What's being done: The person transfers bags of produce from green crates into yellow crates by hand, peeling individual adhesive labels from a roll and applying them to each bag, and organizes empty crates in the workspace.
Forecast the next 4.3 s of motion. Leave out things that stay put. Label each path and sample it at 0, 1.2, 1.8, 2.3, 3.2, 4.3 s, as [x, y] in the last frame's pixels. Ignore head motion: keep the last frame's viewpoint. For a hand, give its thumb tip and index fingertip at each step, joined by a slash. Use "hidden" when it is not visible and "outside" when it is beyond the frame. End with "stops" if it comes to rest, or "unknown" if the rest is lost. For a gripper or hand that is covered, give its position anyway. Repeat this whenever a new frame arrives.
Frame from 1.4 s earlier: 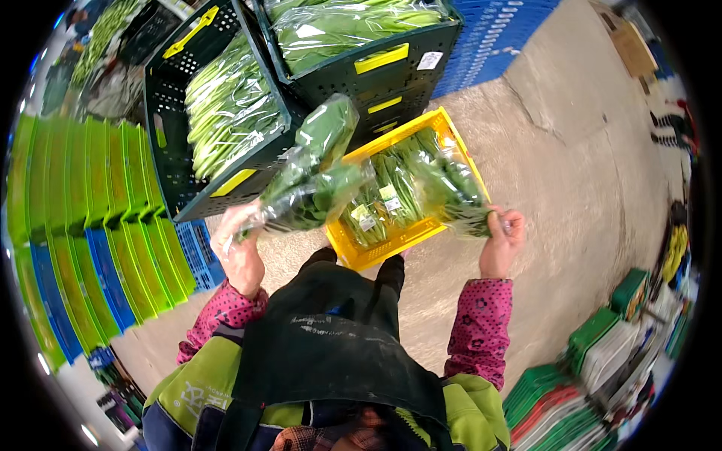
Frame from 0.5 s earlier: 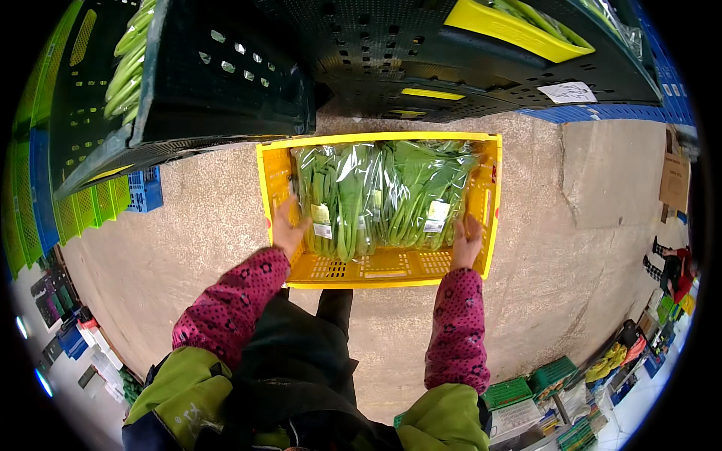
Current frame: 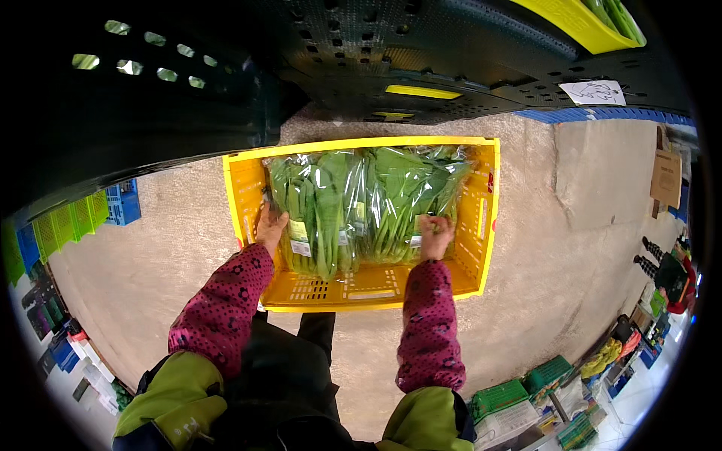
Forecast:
clear bag of leafy greens: [415, 203] [390, 208] stops
clear bag of leafy greens: hidden [428, 191] [449, 210] [433, 203] [427, 213] [427, 213]
left hand: [286, 215]/[269, 203] [336, 246]/[339, 220] [336, 245]/[341, 225] [322, 209]/[327, 183] [221, 359]/[238, 351] [70, 194]/[73, 186]
right hand: [422, 218]/[433, 218] [446, 208]/[451, 202] [471, 263]/[470, 261] [418, 170]/[433, 151] [277, 359]/[283, 347] [170, 365]/[176, 354]

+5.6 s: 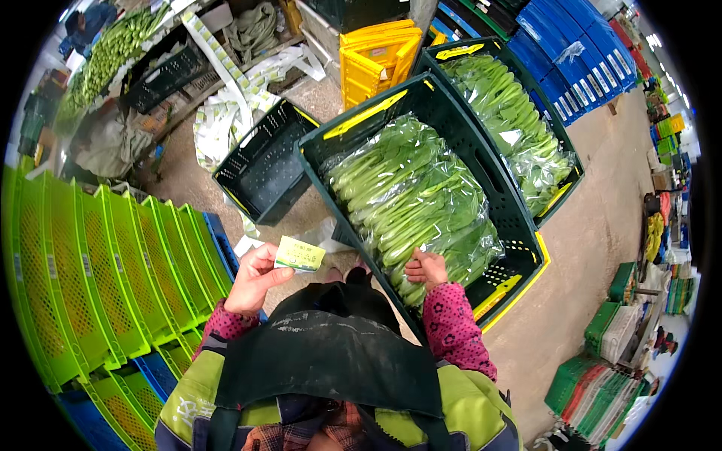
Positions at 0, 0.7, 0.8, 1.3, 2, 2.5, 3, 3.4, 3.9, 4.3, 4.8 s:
clear bag of leafy greens: [442, 241] [448, 250] [443, 248] [437, 221] stops
long white strip of adhesive labels: [302, 248] [339, 215] [328, 212] [323, 217] [326, 231] [327, 227] [306, 199] [277, 200] [287, 193] [295, 190] [309, 197]
yellow-green and white adhesive label: [300, 255] [344, 203] [333, 199] [336, 208] [343, 228] [434, 220] [433, 216] stops
yellow-green and white adhesive label: hidden hidden hidden hidden hidden hidden hidden [275, 190] [282, 164] [298, 163] [307, 169]
left hand: [290, 272]/[288, 262] [326, 212]/[329, 206] [318, 210]/[321, 203] [316, 214]/[324, 207] [338, 208]/[350, 213] [318, 232]/[320, 225] [302, 192]/[314, 185] [282, 166]/[288, 152] [296, 186]/[298, 175] [300, 188]/[299, 179] [308, 181]/[315, 174]
right hand: [417, 248]/[415, 253] [414, 227]/[415, 233] [420, 228]/[420, 235] [344, 236]/[383, 198] [363, 224]/[371, 218] [433, 218]/[445, 209] [414, 229]/[437, 209] [290, 228]/[289, 217] [384, 184]/[378, 192] [390, 181]/[389, 193] [350, 195]/[350, 181]

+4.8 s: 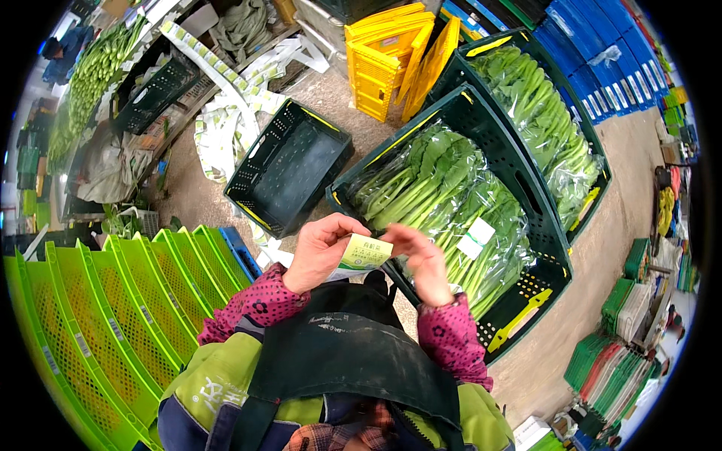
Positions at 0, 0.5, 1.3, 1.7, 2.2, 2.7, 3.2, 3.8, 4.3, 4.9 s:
clear bag of leafy greens: [478, 239] [478, 239] [478, 239] [476, 240] [489, 260] [470, 266] [480, 270] stops
long white strip of adhesive labels: [359, 255] [333, 263] [318, 273] [321, 273] [337, 272] [359, 268] [388, 272] [357, 278] [342, 268] [356, 277]
yellow-green and white adhesive label: [367, 253] [422, 208] [430, 177] stops
yellow-green and white adhesive label: hidden hidden hidden hidden hidden hidden hidden [382, 295] [502, 277] [465, 274]
left hand: [356, 239]/[364, 232] [315, 258]/[318, 251] [320, 273]/[334, 270] [323, 280]/[330, 279] [343, 278]/[353, 276] [371, 264]/[398, 262] [397, 267]/[408, 269] [375, 265]/[380, 260] [354, 260]/[358, 255] [351, 269]/[357, 266]
right hand: [402, 249]/[400, 229] [439, 202]/[440, 198] [482, 256]/[502, 262] [479, 255]/[480, 262] [456, 226]/[456, 229] [496, 258]/[498, 257] [420, 295]/[427, 257] [393, 289]/[394, 281] [508, 270]/[509, 264] [449, 277]/[470, 253]

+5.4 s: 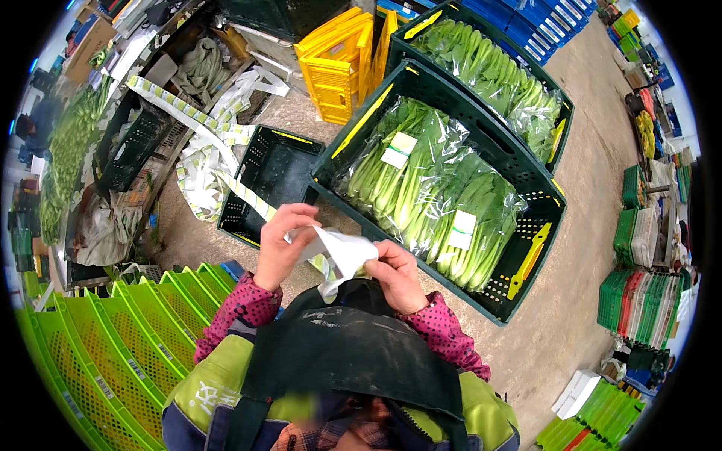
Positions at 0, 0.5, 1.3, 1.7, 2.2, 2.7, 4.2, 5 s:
clear bag of leafy greens: [472, 228] [472, 228] [472, 228] [472, 228] [466, 227] [466, 222] [475, 256] [600, 316]
clear bag of leafy greens: [398, 152] [398, 152] [398, 152] [398, 152] [398, 152] [388, 168] [406, 164] [656, 285]
long white strip of adhesive labels: [336, 255] [333, 252] [337, 242] [337, 227] [256, 200] stops
yellow-green and white adhesive label: [398, 150] [398, 150] [398, 150] [398, 150] [398, 150] [382, 161] [402, 169] hidden
left hand: [314, 235]/[317, 221] [334, 242]/[341, 236] [342, 237]/[340, 234] [352, 212]/[344, 220] [358, 180]/[348, 162] [392, 139]/[374, 134] [404, 138]/[394, 136] [636, 292]/[635, 296]
right hand: [366, 266]/[363, 258] [367, 256]/[367, 244] [357, 244]/[359, 232] [452, 241]/[455, 229] [496, 198]/[508, 201] [493, 195]/[495, 201] [516, 285]/[518, 273] [642, 326]/[645, 314]

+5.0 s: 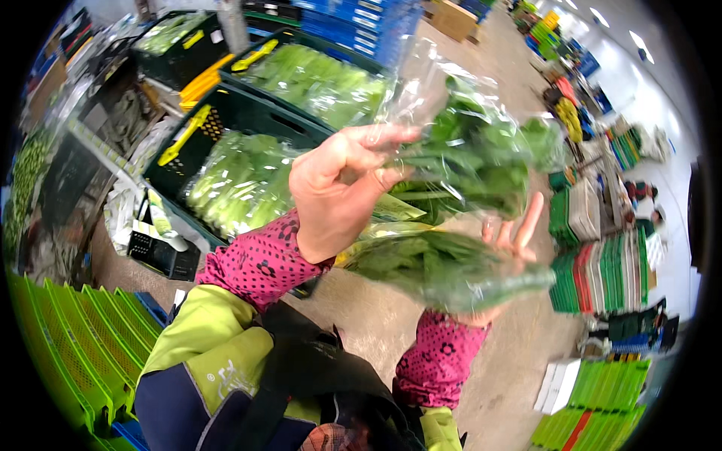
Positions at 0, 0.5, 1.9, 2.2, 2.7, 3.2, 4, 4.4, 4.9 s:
clear bag of leafy greens: [446, 268] [504, 316] [391, 217] [395, 216] [395, 216] [395, 216] [395, 216] [395, 216] hidden
clear bag of leafy greens: [463, 152] [494, 272] [384, 240] [384, 244] [383, 249] [383, 242] [383, 242] [383, 242] hidden
long white strip of adhesive labels: [161, 223] [161, 223] [161, 223] [161, 223] [161, 223] [161, 223] [161, 223] [161, 223] [207, 219]
left hand: [399, 172]/[374, 170] [495, 303]/[486, 301] [362, 243]/[352, 248] [352, 251]/[351, 253] [368, 268]/[364, 270] [371, 252]/[358, 235] [359, 330]/[359, 322] [223, 280]/[214, 269] [176, 213]/[174, 213]
right hand: [529, 256]/[526, 236] [549, 271]/[536, 249] [401, 218]/[397, 204] [382, 227]/[373, 216] [408, 261]/[411, 260] [401, 258]/[405, 247] [410, 309]/[407, 310] [393, 343]/[389, 341] [226, 289]/[226, 286]

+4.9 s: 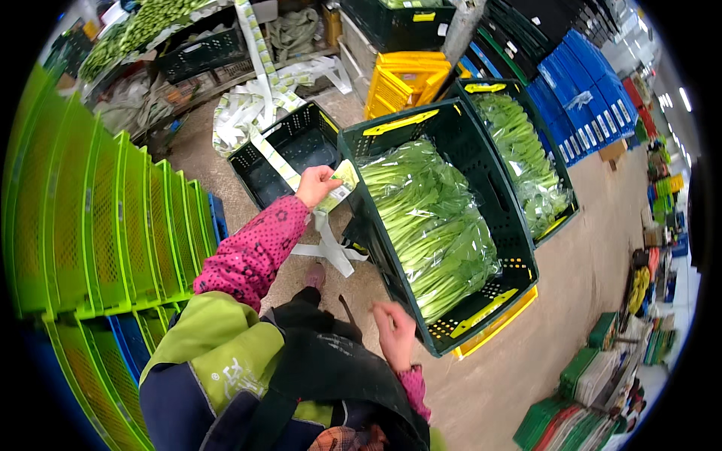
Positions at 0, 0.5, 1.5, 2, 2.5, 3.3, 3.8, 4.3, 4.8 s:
long white strip of adhesive labels: [336, 186] [332, 219] [346, 217] [333, 199] [339, 194] [372, 89] [300, 201] [284, 199] [334, 220]
yellow-green and white adhesive label: hidden [349, 238] [442, 236] [412, 212] [414, 197] stops
left hand: [340, 182]/[338, 182] [336, 235]/[338, 237] [342, 215]/[352, 209] [308, 212]/[331, 206] [341, 208]/[348, 198] [283, 32]/[272, 40] [249, 226]/[268, 234] [314, 82]/[347, 74] [350, 236]/[370, 212]
right hand: [379, 311]/[377, 307] [362, 239]/[371, 234] [463, 228]/[467, 228] [414, 209]/[426, 201] [345, 248]/[343, 193] [421, 224]/[440, 200] [365, 186]/[375, 174] [284, 260]/[276, 250] [340, 248]/[339, 234]

